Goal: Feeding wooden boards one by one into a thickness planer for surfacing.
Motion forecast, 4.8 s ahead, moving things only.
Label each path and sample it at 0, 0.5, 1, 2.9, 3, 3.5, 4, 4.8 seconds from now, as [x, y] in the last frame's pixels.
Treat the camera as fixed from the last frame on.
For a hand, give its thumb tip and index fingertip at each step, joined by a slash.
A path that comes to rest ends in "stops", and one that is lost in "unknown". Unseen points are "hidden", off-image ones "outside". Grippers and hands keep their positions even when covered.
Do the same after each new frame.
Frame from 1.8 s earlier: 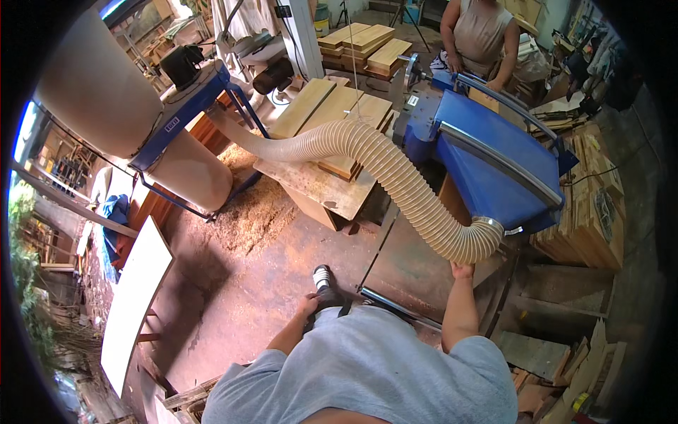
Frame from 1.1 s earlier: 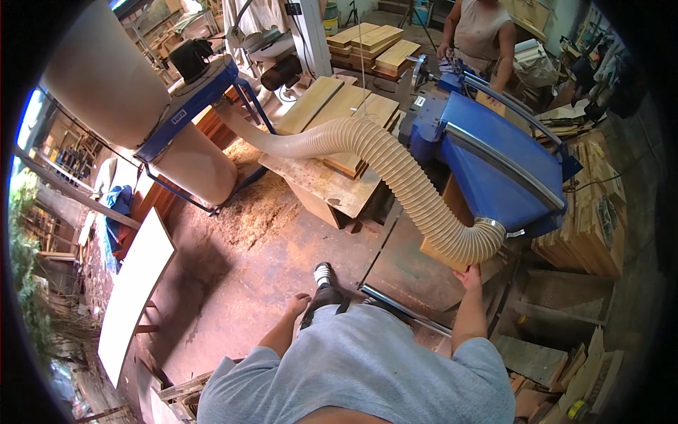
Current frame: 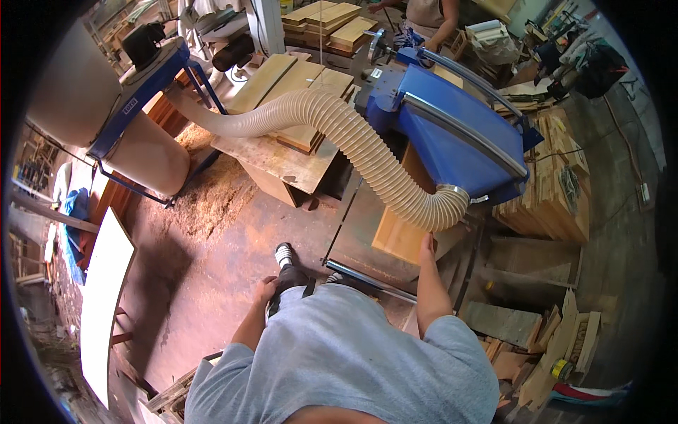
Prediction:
light wooden board: [407, 212] [407, 251] [319, 215] [324, 91] stops
left hand: [276, 280]/[276, 279] [272, 296]/[271, 296] [274, 261]/[276, 260] [276, 262]/[275, 263] [276, 259]/[276, 260] [274, 279]/[273, 281] stops
right hand: [423, 230]/[426, 233] [438, 268]/[425, 270] [361, 218]/[354, 230] [433, 237]/[430, 235] [437, 231]/[433, 229] [442, 203]/[437, 200] [444, 205]/[439, 202] [444, 225]/[437, 222]

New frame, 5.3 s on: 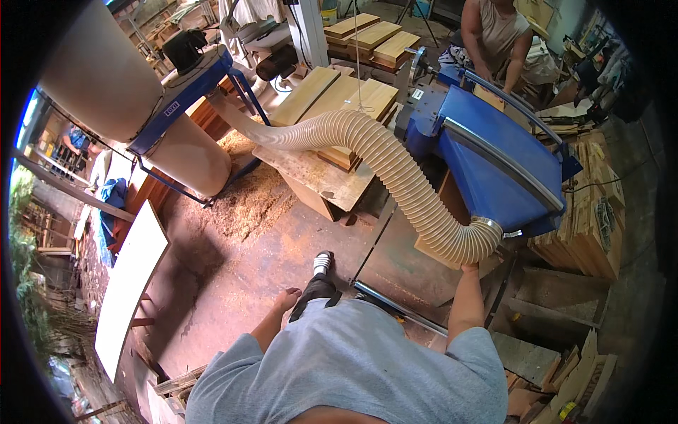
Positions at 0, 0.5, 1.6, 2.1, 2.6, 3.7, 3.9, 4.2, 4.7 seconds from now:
light wooden board: [452, 210] [449, 219] [442, 260] [387, 268] [271, 175] [318, 96] [330, 99] stops
left hand: [299, 291]/[300, 291] [299, 294]/[299, 294] [299, 301]/[299, 302] [299, 296]/[300, 296] [270, 250]/[284, 253] [299, 106]/[304, 109] [303, 106]/[306, 113] [279, 118]/[274, 118] [303, 274]/[303, 272]
right hand: [484, 236]/[477, 232] [484, 232]/[477, 229] [464, 263]/[460, 266] [424, 272]/[415, 275] [291, 175]/[282, 188] [330, 232]/[329, 236] [360, 268]/[359, 270] [413, 274]/[413, 273] [470, 244]/[466, 237]

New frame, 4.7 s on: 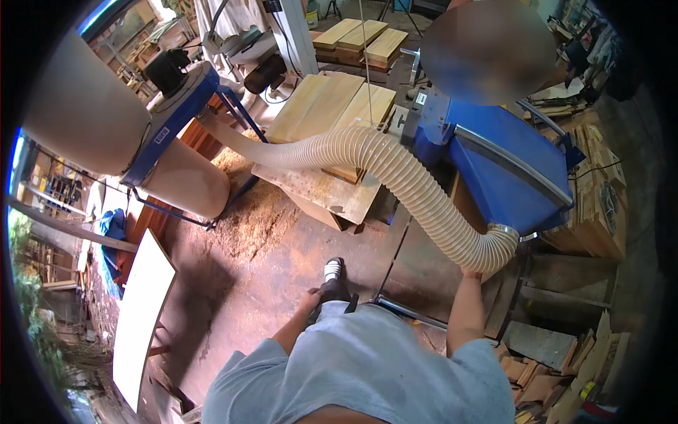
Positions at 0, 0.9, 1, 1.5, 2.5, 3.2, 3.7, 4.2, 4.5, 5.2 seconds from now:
light wooden board with knots: [465, 207] [464, 208] [464, 210] [459, 215] [457, 242] [430, 290] [308, 227] [264, 156] [276, 131] [294, 106]
left hand: [321, 292]/[320, 290] [321, 312]/[320, 311] [321, 311]/[320, 310] [320, 312]/[319, 310] [318, 314]/[318, 312] [316, 314]/[315, 313] [300, 294]/[300, 293] [218, 200]/[238, 191] [240, 167]/[234, 168] [255, 147]/[257, 148]
right hand: [484, 245]/[479, 238] [483, 255]/[476, 253] [485, 253]/[480, 252] [488, 246]/[483, 248] [479, 260]/[470, 263] [468, 307]/[455, 311] [343, 230]/[335, 242] [257, 162]/[266, 176] [258, 155]/[263, 165] [366, 266]/[366, 267]

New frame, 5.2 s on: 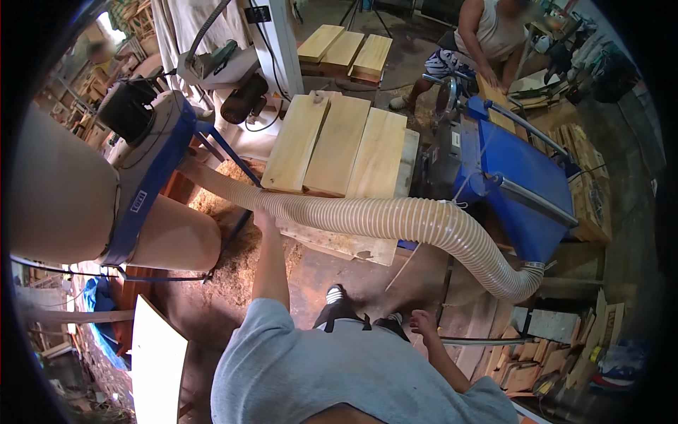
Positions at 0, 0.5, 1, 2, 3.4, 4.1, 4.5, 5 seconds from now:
wooden board with reddish edge: hidden hidden [487, 231] [487, 231] [480, 263] [492, 309] [447, 306] [399, 245]
left hand: [263, 202]/[262, 200] [347, 334]/[343, 334] [378, 335]/[374, 331] [377, 345]/[372, 341] [376, 346]/[371, 343] [378, 338]/[374, 333] [402, 327]/[404, 330] [362, 275]/[377, 272]
right hand: [414, 312]/[412, 312] [490, 289]/[486, 288] [510, 261]/[503, 254] [499, 276]/[492, 273] [496, 275]/[495, 277] [513, 319]/[502, 320] [484, 312]/[472, 316] [423, 250]/[421, 258]

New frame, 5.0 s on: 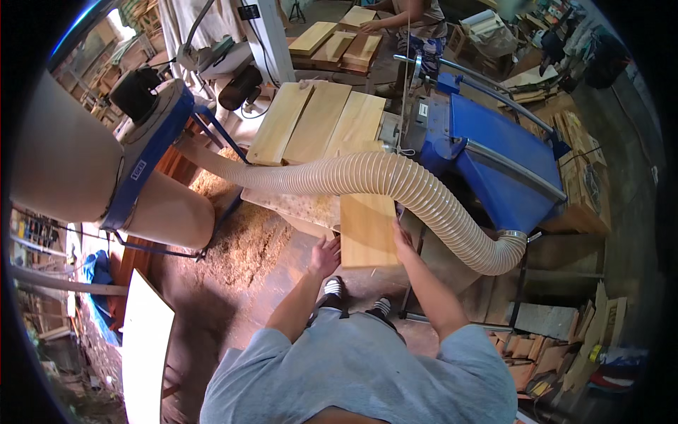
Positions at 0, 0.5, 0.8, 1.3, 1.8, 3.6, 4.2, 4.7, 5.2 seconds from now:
wooden board with reddish edge: [368, 212] [351, 143] [352, 135] [356, 126] stops
light wooden board: hidden hidden hidden hidden [476, 217] [475, 241] [475, 252] [474, 265] [490, 298]
left hand: [328, 237]/[345, 238] [319, 186]/[330, 182] [319, 177]/[333, 174] [338, 288]/[336, 291] [344, 319]/[342, 318] [342, 327]/[340, 327] [340, 329]/[338, 327] [340, 330]/[338, 328] [340, 335]/[337, 335]
right hand: [394, 219]/[395, 230] [371, 266]/[368, 266] [399, 333]/[396, 333] [467, 286]/[465, 285] [503, 253]/[493, 249] [499, 247]/[492, 248] [499, 247]/[492, 250] [498, 257]/[493, 261] [515, 313]/[502, 313]

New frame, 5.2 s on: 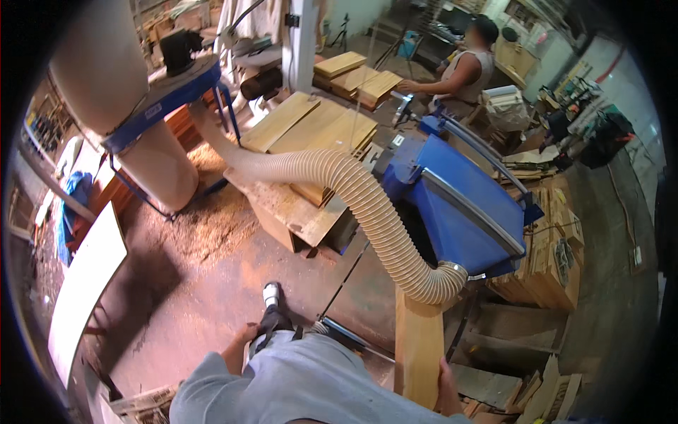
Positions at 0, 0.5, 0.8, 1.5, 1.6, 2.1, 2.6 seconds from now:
light wooden board: [420, 334] [354, 312] [289, 221] [248, 151] [252, 148] [293, 118] [304, 121]
left hand: [261, 326]/[259, 327] [255, 303]/[254, 303] [243, 275]/[247, 277] [220, 170]/[217, 165] [225, 163]/[223, 159] [272, 130]/[274, 133] [265, 132]/[268, 131]
right hand: [444, 357]/[431, 354] [404, 338]/[393, 337] [341, 225]/[332, 232] [261, 159]/[260, 169] [261, 158]/[259, 167] [295, 268]/[294, 272] [352, 340]/[349, 339]

